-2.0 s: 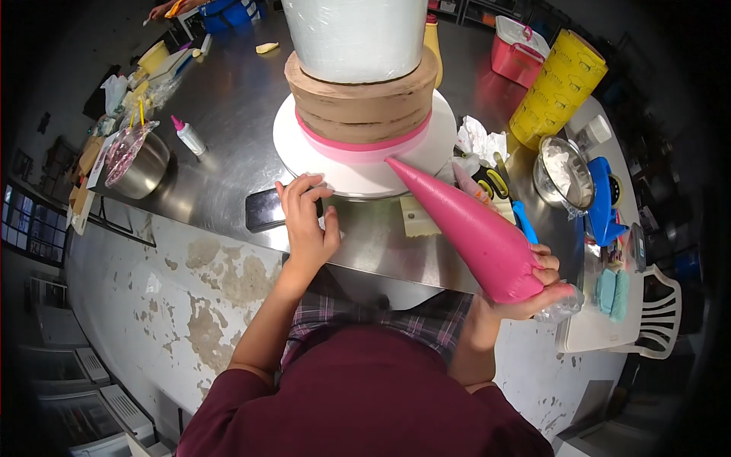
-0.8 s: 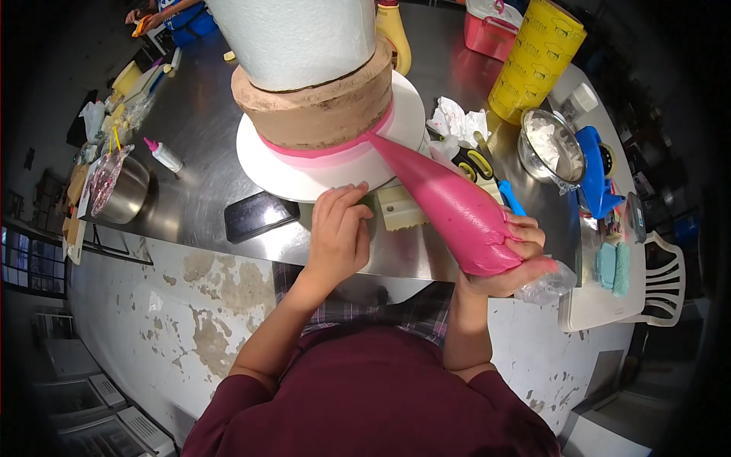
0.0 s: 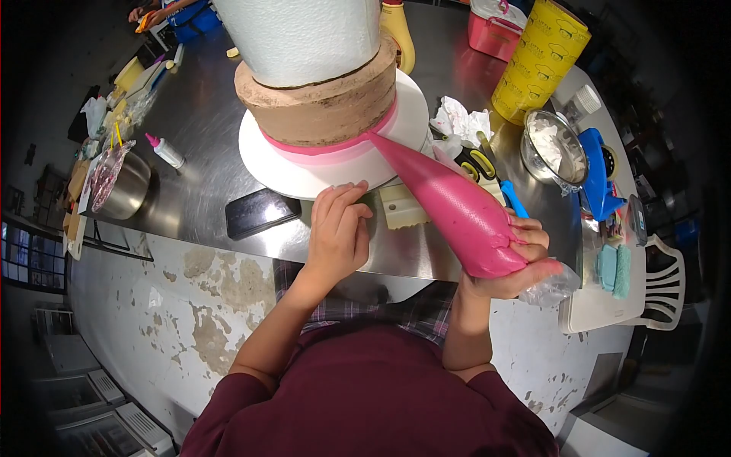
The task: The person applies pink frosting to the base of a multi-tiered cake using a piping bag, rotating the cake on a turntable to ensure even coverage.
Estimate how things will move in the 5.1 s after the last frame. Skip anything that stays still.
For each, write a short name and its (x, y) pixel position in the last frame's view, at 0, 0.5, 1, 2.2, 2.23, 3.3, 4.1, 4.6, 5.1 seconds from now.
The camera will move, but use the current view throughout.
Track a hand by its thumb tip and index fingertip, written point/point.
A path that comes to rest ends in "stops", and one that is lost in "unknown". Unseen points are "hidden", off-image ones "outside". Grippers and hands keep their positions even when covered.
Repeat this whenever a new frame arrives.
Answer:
dark pink piping bag: (461, 211) (475, 205) (545, 217) (502, 181) (503, 181) (475, 183) (478, 205) stops
light pink piping bag: (443, 160) (443, 160) (443, 160) (443, 160) (443, 160) (448, 221) (495, 319) (408, 326) (386, 285)
left hand: (358, 221)/(363, 213) (353, 221)/(360, 214) (328, 223)/(329, 218) (419, 249)/(429, 225) (439, 248)/(451, 218) (448, 247)/(441, 214) (464, 356)/(471, 282) (440, 300)/(404, 252) (427, 275)/(385, 232)
right hand: (556, 280)/(507, 253) (559, 275)/(524, 243) (588, 273)/(575, 241) (559, 204)/(537, 190) (559, 205)/(537, 191) (508, 195)/(521, 183) (445, 343)/(484, 294) (491, 300)/(457, 256) (476, 242)/(427, 207)

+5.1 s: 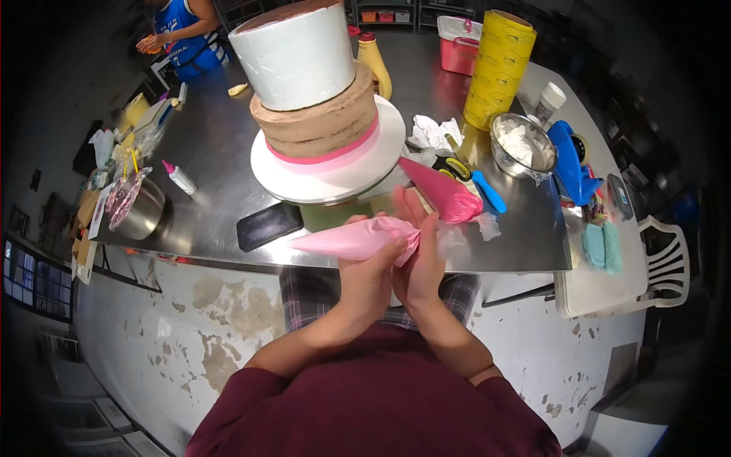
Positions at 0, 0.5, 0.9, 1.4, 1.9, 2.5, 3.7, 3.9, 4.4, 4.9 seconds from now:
light pink piping bag: (363, 239) (369, 238) (432, 208) (436, 182) (437, 180) (387, 185) (391, 175) (390, 173) (393, 171) (392, 166)
left hand: (402, 244)/(368, 218) (419, 262)/(390, 211) (425, 249)/(411, 206) (374, 221)/(365, 197) (342, 219)/(339, 208) (340, 223)/(332, 217) (350, 223)/(349, 216) (343, 224)/(340, 219) (309, 219)/(305, 218) (324, 225)/(319, 222)
right hand: (441, 216)/(400, 197) (454, 211)/(401, 183) (519, 197)/(481, 200) (520, 193)/(484, 194) (520, 199)/(481, 190) (476, 223)/(430, 217) (466, 210)/(425, 202) (469, 206)/(427, 199) (469, 199)/(429, 192) (473, 193)/(432, 188)

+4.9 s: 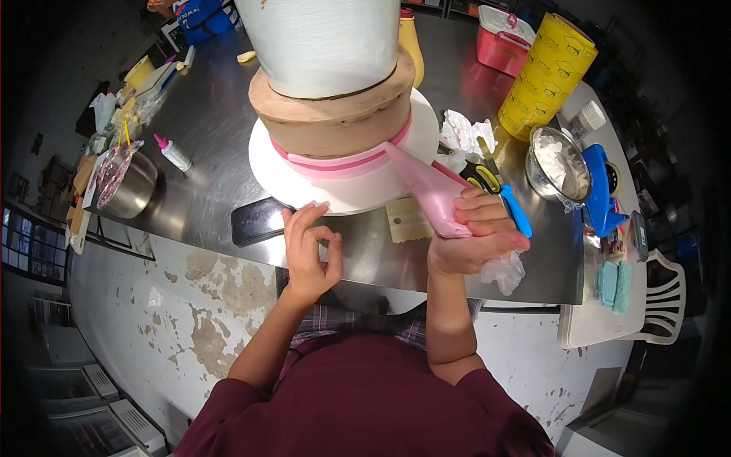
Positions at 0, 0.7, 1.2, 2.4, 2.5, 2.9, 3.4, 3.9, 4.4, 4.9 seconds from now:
light pink piping bag: (435, 194) (436, 187) (434, 183) (435, 175) (435, 175) (439, 176) (442, 178) (444, 181) (450, 181) (411, 261)
left hand: (332, 235)/(327, 234) (290, 224)/(281, 221) (307, 228)/(302, 226) (309, 226)/(301, 226) (309, 227)/(303, 226) (312, 229)/(309, 227) (313, 230)/(310, 227) (314, 230)/(312, 228) (304, 221)/(296, 218) (378, 299)/(365, 243)
right hand: (525, 247)/(475, 225) (528, 232)/(477, 216) (530, 226)/(479, 212) (532, 209)/(481, 202) (532, 208)/(481, 202) (537, 208)/(484, 203) (539, 210)/(486, 204) (542, 211)/(490, 208) (543, 219)/(491, 212) (524, 263)/(479, 275)

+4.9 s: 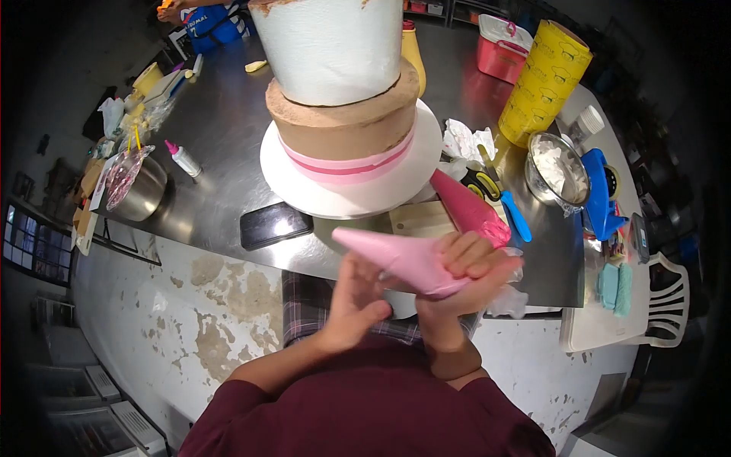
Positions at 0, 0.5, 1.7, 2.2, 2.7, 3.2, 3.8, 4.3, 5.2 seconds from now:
light pink piping bag: (411, 259) (412, 280) (401, 269) (447, 194) (432, 190) (432, 187) (432, 184) (433, 181) (428, 174)
left hand: (381, 297)/(369, 244) (369, 291)/(347, 253) (475, 325)/(497, 305) (381, 247)/(381, 240) (381, 244)/(380, 236) (368, 245)/(362, 234) (324, 237)/(311, 238) (307, 235)/(293, 234) (292, 224)/(279, 224)
right hand: (518, 260)/(476, 272) (491, 261)/(452, 254) (467, 247)/(416, 228) (523, 221)/(477, 214) (502, 216)/(457, 212) (502, 211)/(458, 207) (505, 209)/(457, 208) (507, 203)/(460, 207) (506, 191)/(459, 199)

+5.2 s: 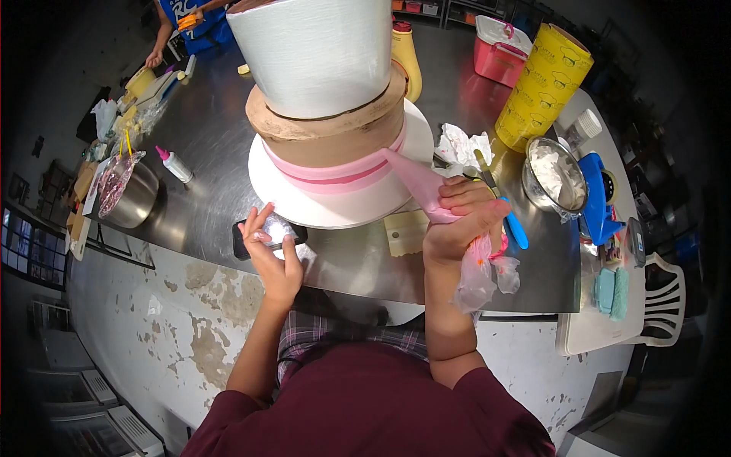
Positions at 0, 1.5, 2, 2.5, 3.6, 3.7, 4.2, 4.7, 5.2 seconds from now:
light pink piping bag: (426, 189) (421, 177) (424, 178) (429, 180) (442, 182) (454, 186) (499, 289) (521, 318) (520, 317)
left hand: (285, 236)/(272, 236) (295, 241)/(279, 244) (295, 242)/(279, 245) (297, 242)/(281, 247) (305, 240)/(291, 239) (301, 238)/(286, 235) (395, 244)/(395, 211) (397, 220)/(393, 202) (379, 222)/(381, 209)
right hand: (507, 208)/(457, 214) (504, 191)/(458, 199) (508, 188)/(463, 198) (512, 192)/(464, 203) (521, 196)/(476, 207) (538, 208)/(493, 214) (561, 298)/(532, 303) (562, 318)/(537, 325) (559, 310)/(534, 321)

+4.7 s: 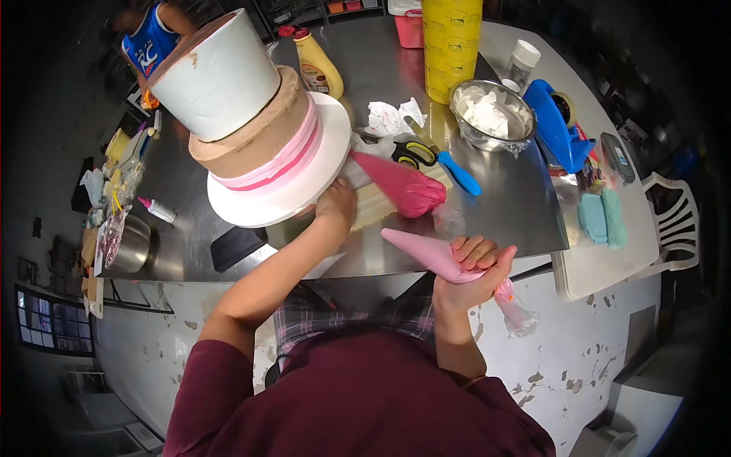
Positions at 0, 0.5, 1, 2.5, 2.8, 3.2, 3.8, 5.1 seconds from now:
dark pink piping bag: (404, 186) (404, 186) (404, 186) (406, 188) (407, 187) (448, 201) (432, 212) (406, 182)
light pink piping bag: (440, 257) (435, 257) (412, 249) (357, 213) stops
left hand: (343, 204)/(337, 189) (323, 209)/(323, 197) (337, 210)/(328, 209) (324, 232)/(315, 226) (354, 241)/(344, 220) (410, 190)/(424, 196) (457, 225)/(432, 191) (316, 229)/(303, 210)
right hand: (517, 251)/(486, 266) (510, 243)/(481, 262) (466, 246)/(446, 259) (435, 207)/(445, 196) (462, 190)/(448, 177) (530, 242)/(505, 217) (531, 254)/(512, 203) (512, 227)/(471, 189)

